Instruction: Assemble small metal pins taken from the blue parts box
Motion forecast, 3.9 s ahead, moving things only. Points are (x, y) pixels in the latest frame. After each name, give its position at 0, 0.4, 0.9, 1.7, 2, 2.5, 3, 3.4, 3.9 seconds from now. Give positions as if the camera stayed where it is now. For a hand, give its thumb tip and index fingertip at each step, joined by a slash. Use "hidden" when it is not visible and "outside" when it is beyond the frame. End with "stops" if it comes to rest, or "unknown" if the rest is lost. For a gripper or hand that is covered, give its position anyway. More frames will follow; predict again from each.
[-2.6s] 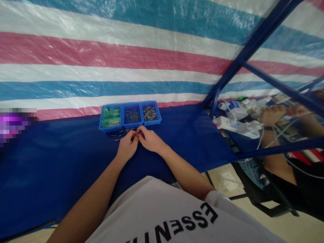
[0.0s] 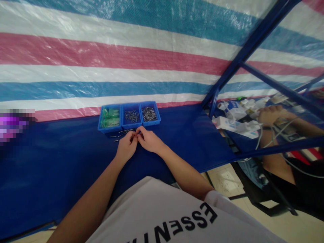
right hand: (139, 135)/(135, 133) (139, 135)/(135, 133) (139, 135)/(135, 133) (139, 136)/(135, 133) (138, 135)/(135, 133) (138, 138)/(134, 135) (140, 139)/(136, 138) (141, 136)/(136, 137) (137, 131)/(139, 125)

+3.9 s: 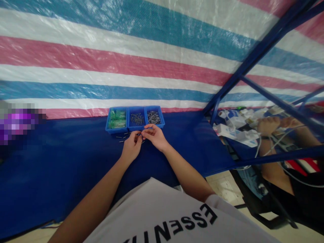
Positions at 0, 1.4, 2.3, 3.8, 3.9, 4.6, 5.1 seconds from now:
right hand: (142, 134)/(145, 128) (141, 134)/(140, 132) (141, 133)/(138, 133) (140, 134)/(138, 133) (140, 134)/(138, 134) (141, 132)/(140, 133) (142, 131)/(141, 132)

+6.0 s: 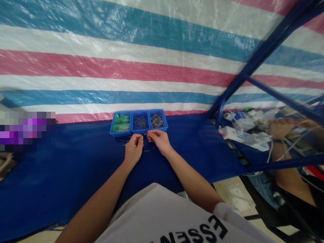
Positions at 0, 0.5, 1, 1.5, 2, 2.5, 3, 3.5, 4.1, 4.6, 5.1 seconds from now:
thin metal pin: (145, 135) (155, 125) (161, 122) (154, 123) hidden hidden hidden hidden hidden hidden hidden
left hand: (142, 137)/(143, 138) (143, 138)/(144, 139) (143, 138)/(143, 139) (142, 138)/(143, 139) (142, 138)/(143, 139) (143, 138)/(143, 139) (143, 138)/(143, 140) (142, 138)/(143, 139) (136, 138)/(136, 138) (137, 139)/(131, 149) (141, 139)/(134, 150)
right hand: (148, 132)/(147, 133) (154, 127)/(156, 121) (163, 123)/(162, 122) (155, 125)/(155, 124) (156, 120)/(155, 120) (155, 114)/(154, 114) (157, 114)/(156, 116) (147, 129)/(144, 129) (150, 140)/(147, 139) stops

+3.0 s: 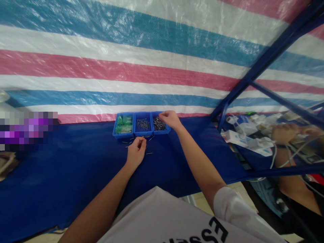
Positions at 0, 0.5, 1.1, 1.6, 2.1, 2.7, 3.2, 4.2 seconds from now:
left hand: (145, 140)/(145, 142) (145, 140)/(145, 142) (139, 140)/(139, 140) (140, 141)/(133, 151) (144, 141)/(137, 152) (144, 141)/(140, 149) (147, 143)/(148, 142) (143, 140)/(144, 140)
right hand: (160, 116)/(158, 118) (150, 131)/(146, 131) (152, 143)/(149, 141) (152, 141)/(150, 142) (152, 142)/(149, 141) (150, 141)/(150, 141) (151, 139)/(151, 139) (149, 137)/(150, 136)

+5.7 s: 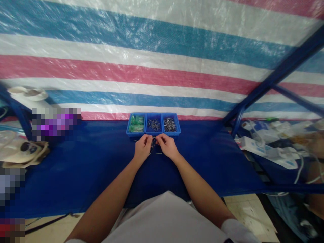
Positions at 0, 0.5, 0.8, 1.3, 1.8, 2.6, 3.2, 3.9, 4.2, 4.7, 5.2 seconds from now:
short metal pin: (159, 153) (159, 153) (159, 153) (159, 153) (159, 153) (159, 153) (159, 153) (158, 151) (158, 147) (156, 140) (156, 138)
thin metal pin: (154, 138) (154, 138) (153, 138) (155, 139) (155, 139) (155, 138) (163, 133) hidden hidden hidden hidden
left hand: (151, 136)/(152, 140) (151, 137)/(151, 143) (151, 136)/(149, 145) (152, 137)/(152, 140) (153, 137)/(153, 142) (153, 137)/(151, 147) (152, 137)/(153, 145) (152, 138)/(153, 144) (152, 138)/(153, 144) (155, 140)/(154, 140) (154, 139)/(154, 141)
right hand: (157, 137)/(156, 141) (157, 137)/(156, 142) (156, 138)/(155, 141) (157, 137)/(157, 145) (157, 137)/(158, 145) (157, 137)/(158, 145) (162, 133)/(161, 135) (159, 149)/(158, 150) (161, 148)/(157, 148) (158, 141)/(158, 143) (157, 139)/(158, 138)

